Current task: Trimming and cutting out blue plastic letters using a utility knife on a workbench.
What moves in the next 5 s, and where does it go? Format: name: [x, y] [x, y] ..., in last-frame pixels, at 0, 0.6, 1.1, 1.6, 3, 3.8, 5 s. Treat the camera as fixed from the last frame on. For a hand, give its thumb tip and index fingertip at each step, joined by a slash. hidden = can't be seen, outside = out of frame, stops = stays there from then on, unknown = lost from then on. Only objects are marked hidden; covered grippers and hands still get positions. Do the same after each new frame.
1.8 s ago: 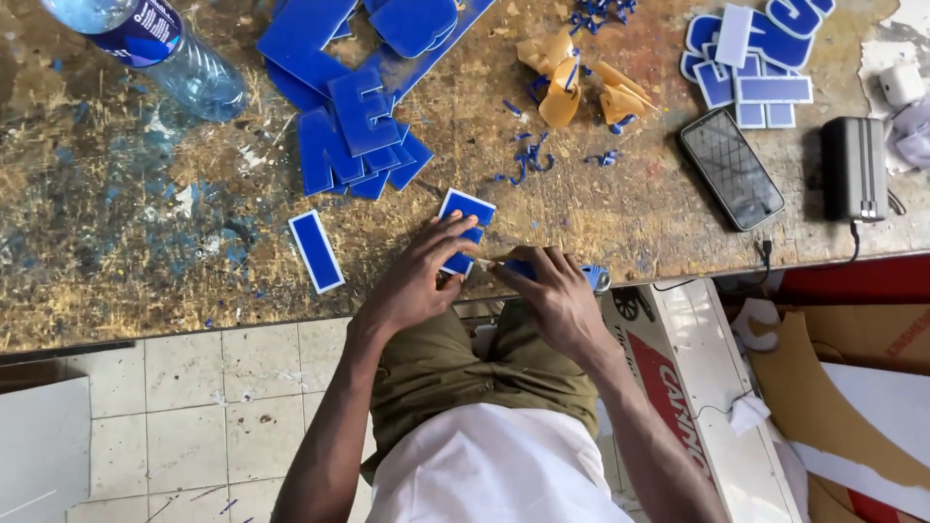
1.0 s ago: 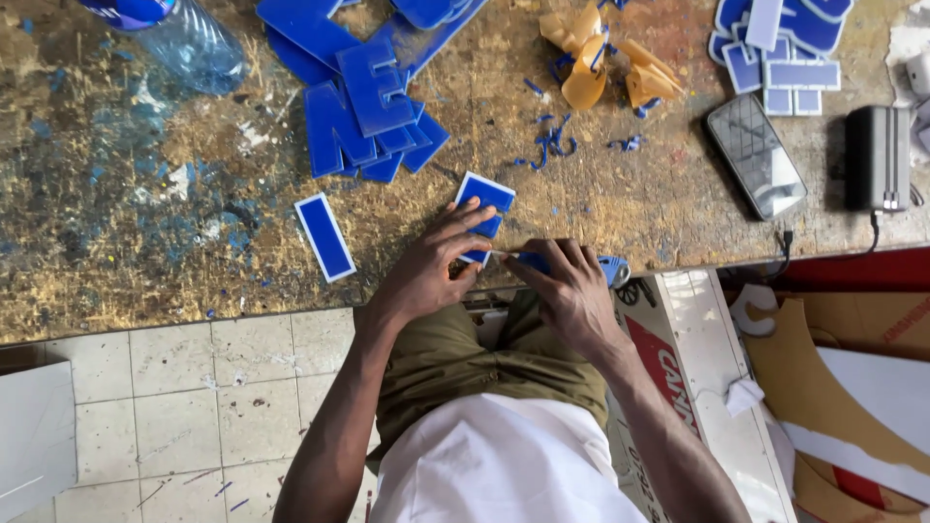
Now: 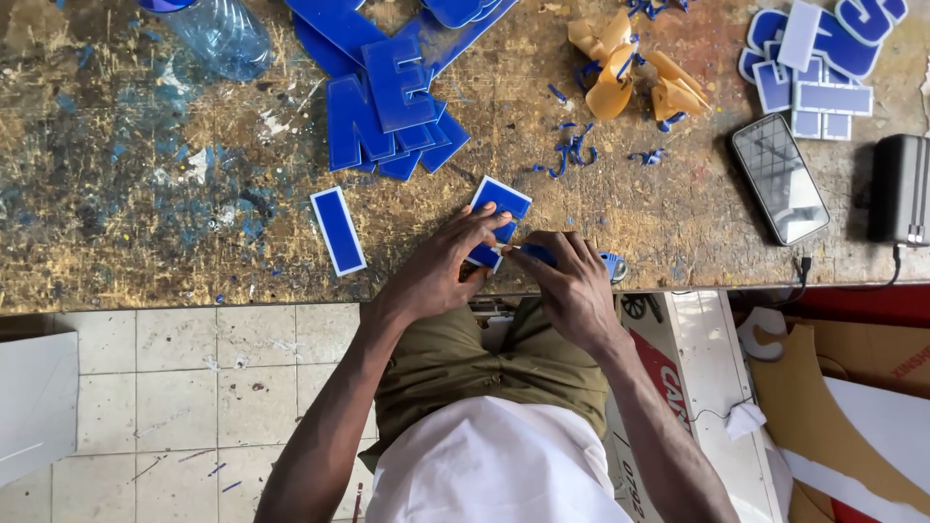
blue letter E with white border: [496, 222] [495, 222] [495, 222] [496, 223] [500, 222] [498, 225] [517, 235]
left hand: [491, 268]/[494, 253] [494, 268]/[503, 240] [493, 269]/[509, 234] [498, 246]/[500, 243] [493, 216]/[501, 224] [493, 207]/[514, 197] [517, 234]/[523, 178]
right hand: [539, 268]/[508, 254] [540, 266]/[509, 247] [543, 264]/[513, 244] [546, 277]/[520, 256] [540, 273]/[514, 258] [529, 270]/[551, 215] [536, 258]/[537, 240]

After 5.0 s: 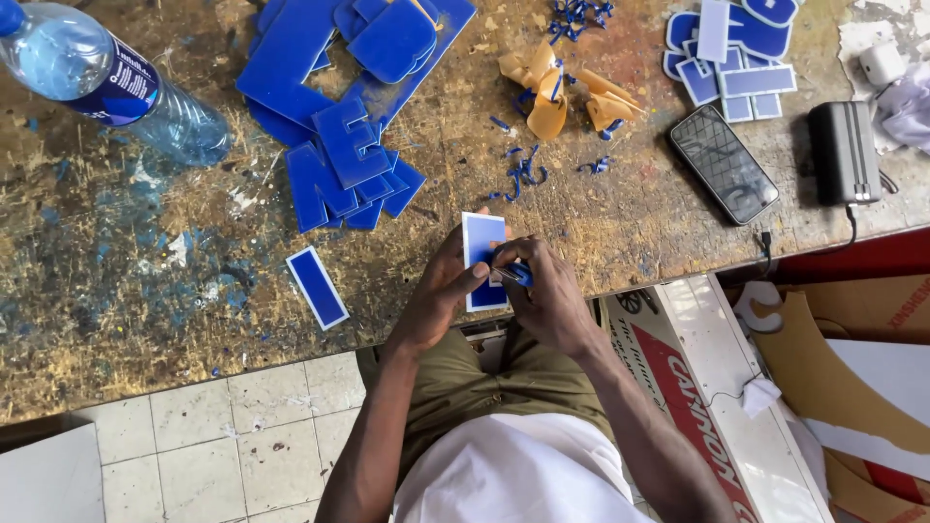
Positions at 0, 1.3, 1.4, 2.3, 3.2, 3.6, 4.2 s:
blue letter E with white border: [484, 261] [497, 232] [506, 228] [522, 238] [649, 202] [656, 185] [621, 205]
blue utility knife: [520, 275] [614, 176] [604, 168] [596, 192] [589, 174] stops
left hand: [482, 262]/[481, 207] [491, 245]/[500, 181] [503, 234]/[510, 177] [529, 244]/[517, 184] [653, 187]/[654, 154] [659, 163]/[661, 140] [616, 184]/[629, 157]
right hand: [509, 279]/[505, 263] [580, 172]/[585, 162] [573, 172]/[574, 158] [580, 203]/[600, 163] [740, 147]/[733, 130] [737, 139]/[732, 126] [698, 180]/[692, 167]

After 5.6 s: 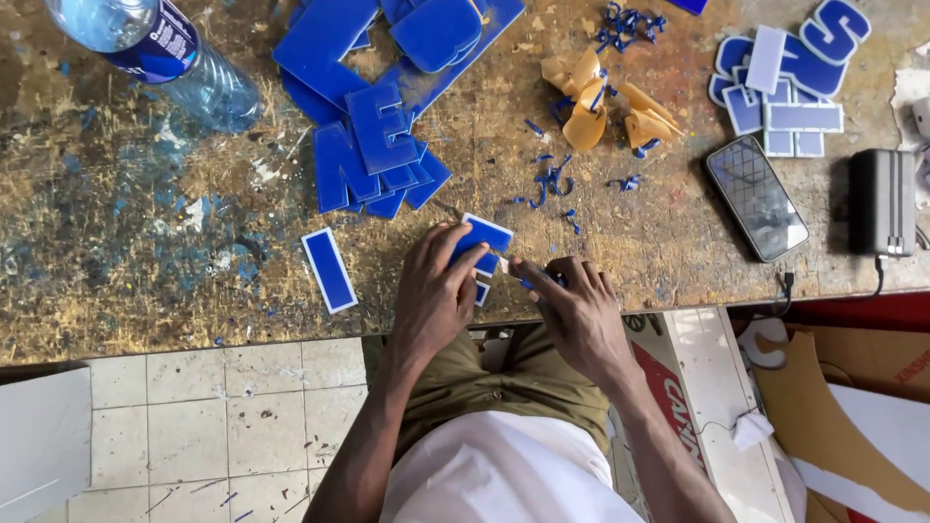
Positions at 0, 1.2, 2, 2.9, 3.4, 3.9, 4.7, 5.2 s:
blue utility knife: [549, 283] [548, 295] [549, 282] [594, 263] [600, 267] [625, 262] [616, 273] [562, 295]
left hand: [469, 270]/[485, 246] [473, 279]/[488, 275] [462, 282]/[495, 262] [474, 275]/[484, 264] [553, 241]/[564, 230] [538, 202]/[583, 162] [537, 201]/[574, 172] [498, 280]/[494, 273]
right hand: [536, 298]/[517, 267] [533, 308]/[503, 283] [535, 293]/[507, 270] [576, 273]/[552, 247] [586, 264]/[565, 242] [610, 263]/[599, 236] [592, 277]/[578, 250] [535, 309]/[519, 288]

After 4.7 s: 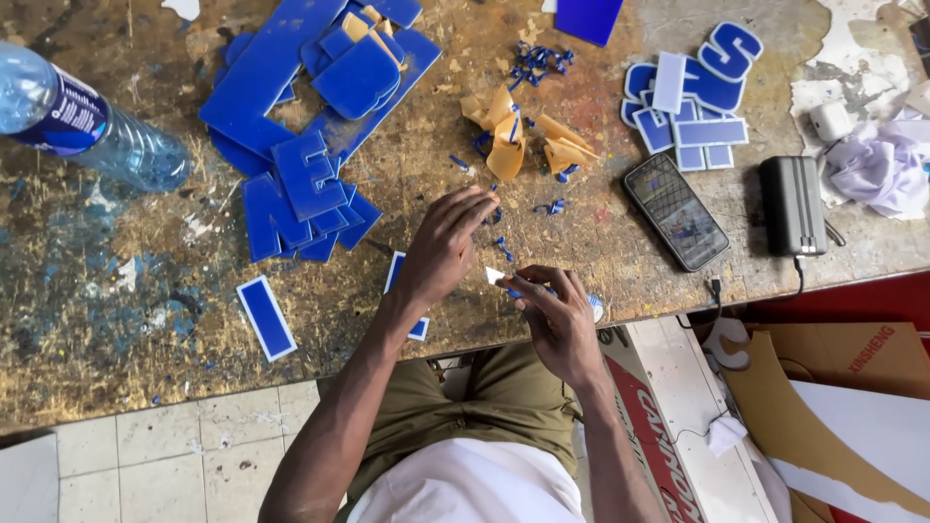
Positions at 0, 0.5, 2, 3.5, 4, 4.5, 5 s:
blue utility knife: [541, 295] [496, 320] [488, 321] [483, 293] [489, 292] [491, 294] [493, 300]
left hand: [468, 230]/[497, 201] [436, 311]/[431, 305] [424, 313]/[431, 300] [423, 316]/[425, 285] [423, 316]/[428, 278] [413, 281]/[419, 283] [413, 286]/[417, 290]
right hand: [524, 300]/[506, 276] [475, 336]/[456, 317] [470, 331]/[444, 304] [469, 301]/[436, 293] [473, 301]/[443, 288] [472, 303]/[442, 287] [478, 311]/[446, 297]

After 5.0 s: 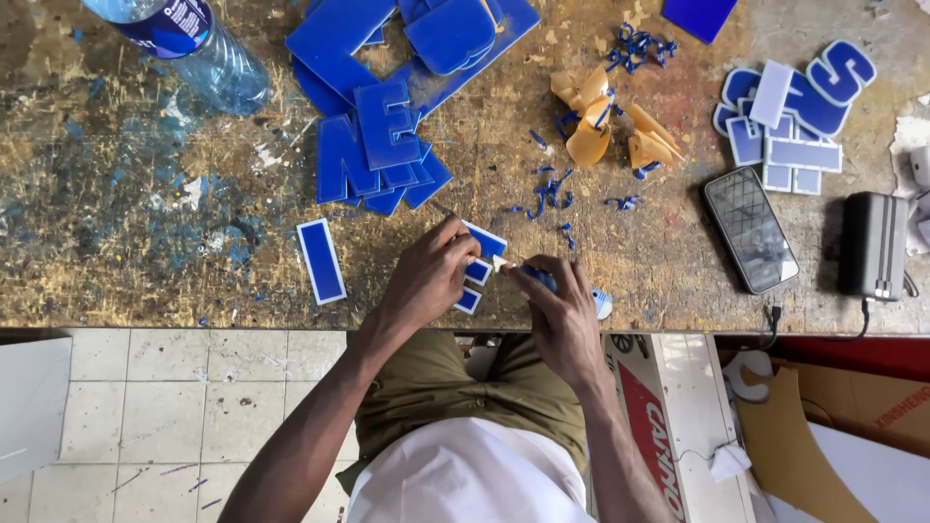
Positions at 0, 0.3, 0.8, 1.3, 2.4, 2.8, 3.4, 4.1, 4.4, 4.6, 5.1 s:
blue letter E with white border: [474, 266] [473, 265] [480, 263] [464, 276] [459, 274] [455, 274] [470, 285] [461, 288] [444, 283] stops
blue utility knife: [554, 285] [538, 298] [542, 294] [568, 278] [569, 276] [569, 276] [569, 276] [547, 283] [533, 282] stops
left hand: [470, 257]/[473, 261] [458, 247]/[469, 250] [471, 240]/[498, 240] [431, 255]/[444, 252] [436, 224]/[448, 223] [414, 223]/[427, 221] [521, 194]/[542, 193] [470, 288]/[462, 248] [455, 288]/[464, 237] [453, 289]/[459, 248] [453, 289]/[462, 249]
right hand: [534, 293]/[506, 273] [506, 308]/[482, 299] [521, 322]/[488, 299] [550, 276]/[525, 246] [468, 299]/[462, 269] [469, 298]/[464, 269] [472, 301]/[470, 274] [524, 296]/[501, 272] [498, 292]/[482, 274] stops

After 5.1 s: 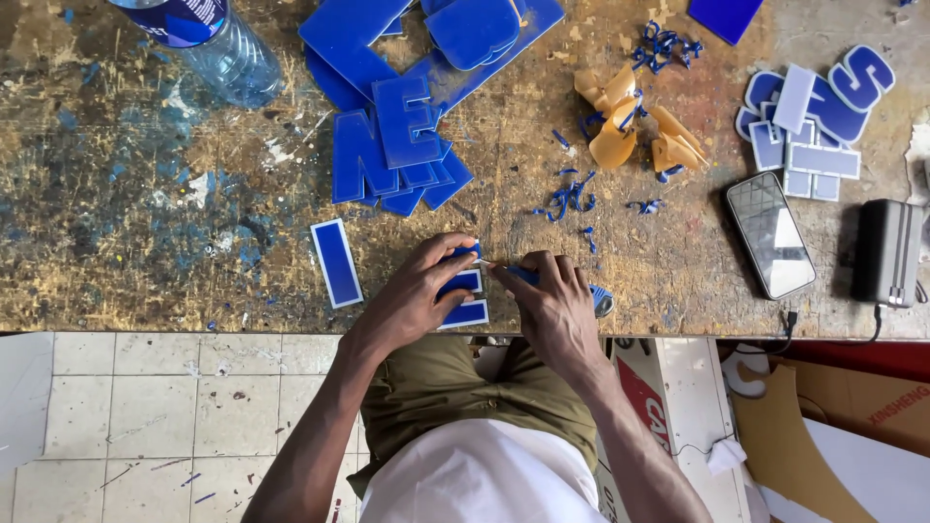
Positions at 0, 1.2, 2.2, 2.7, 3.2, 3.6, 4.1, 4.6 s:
blue letter E with white border: [461, 286] [461, 286] [455, 284] [455, 284] [455, 284] [457, 290] [478, 268] [498, 259]
blue utility knife: [549, 283] [547, 271] [598, 266] [633, 261] [582, 289] stops
left hand: [471, 295]/[481, 254] [474, 290]/[488, 239] [539, 246]/[561, 238] [545, 204]/[592, 173] [513, 240]/[516, 185] [466, 338]/[464, 258] [490, 317]/[481, 234] [503, 305]/[494, 228]
right hand: [516, 290]/[495, 277] [526, 272]/[497, 251] [584, 265]/[557, 242] [619, 257]/[611, 229] [549, 295]/[544, 273] [608, 374]/[610, 365] [501, 290]/[502, 258] [507, 299]/[512, 256]

